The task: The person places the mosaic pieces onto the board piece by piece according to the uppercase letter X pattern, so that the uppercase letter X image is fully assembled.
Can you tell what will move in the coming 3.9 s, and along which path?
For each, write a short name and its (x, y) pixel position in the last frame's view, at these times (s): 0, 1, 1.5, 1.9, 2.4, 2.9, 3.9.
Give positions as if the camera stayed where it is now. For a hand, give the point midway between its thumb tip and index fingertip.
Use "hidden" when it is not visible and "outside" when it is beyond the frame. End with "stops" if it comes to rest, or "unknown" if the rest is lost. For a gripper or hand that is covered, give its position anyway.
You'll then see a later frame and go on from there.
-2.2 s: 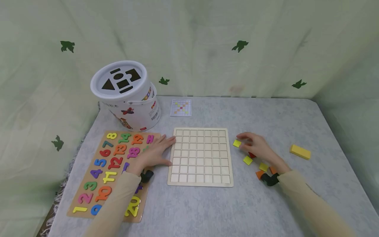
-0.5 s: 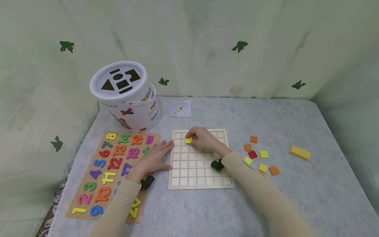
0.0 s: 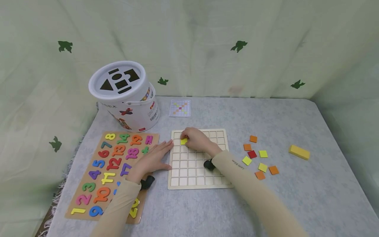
orange square tile: (253, 139) (253, 139) (251, 139) (230, 139) (214, 141) stops
right hand: (179, 141) (247, 138) (245, 139) (224, 138) (208, 141) (217, 137) (256, 153)

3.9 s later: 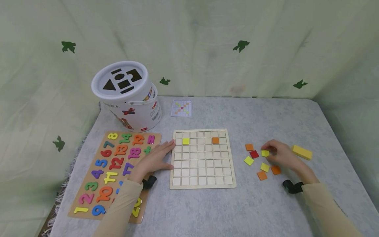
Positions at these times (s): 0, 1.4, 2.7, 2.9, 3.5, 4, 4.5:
yellow square tile: (265, 153) (193, 148) stops
orange square tile: (249, 147) (249, 147) (250, 147) (250, 146) (248, 144) (217, 146) (209, 148)
right hand: (258, 153) (187, 148) (247, 148) (244, 146) (241, 145) (211, 147) (204, 147)

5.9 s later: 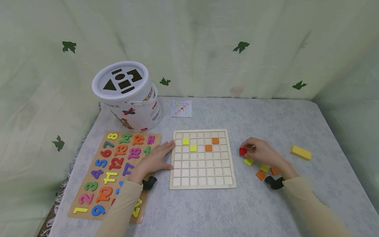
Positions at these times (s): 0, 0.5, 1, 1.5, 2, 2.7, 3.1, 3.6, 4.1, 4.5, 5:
red square tile: (243, 151) (210, 154) (201, 156) stops
orange square tile: (275, 171) (275, 171) (275, 171) (275, 171) (275, 171) (275, 170) (267, 164) (233, 158) (204, 162) (194, 164) (193, 164)
right hand: (237, 152) (204, 155) (195, 156) (216, 151) (254, 158) (270, 171) (261, 165) (228, 159) (199, 162) (189, 164) (198, 161)

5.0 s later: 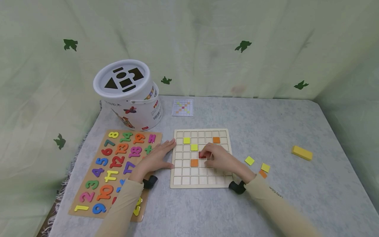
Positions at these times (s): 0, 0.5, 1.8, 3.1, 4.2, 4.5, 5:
yellow square tile: (250, 161) (249, 160) (211, 162) stops
orange square tile: (263, 174) (263, 174) (263, 174) (262, 174) (228, 167) (208, 167) (187, 171)
right hand: (198, 160) (241, 159) (206, 163) (255, 173) (222, 167) (202, 168) (182, 171)

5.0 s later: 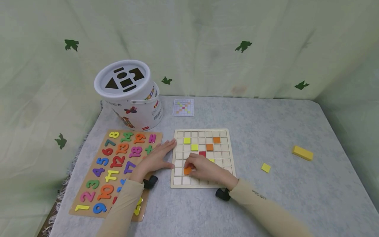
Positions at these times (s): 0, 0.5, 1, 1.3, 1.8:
yellow square tile: (266, 168) (266, 168) (266, 167) (266, 167) (245, 165)
right hand: (182, 171) (191, 168) (244, 161) (256, 166) (241, 166)

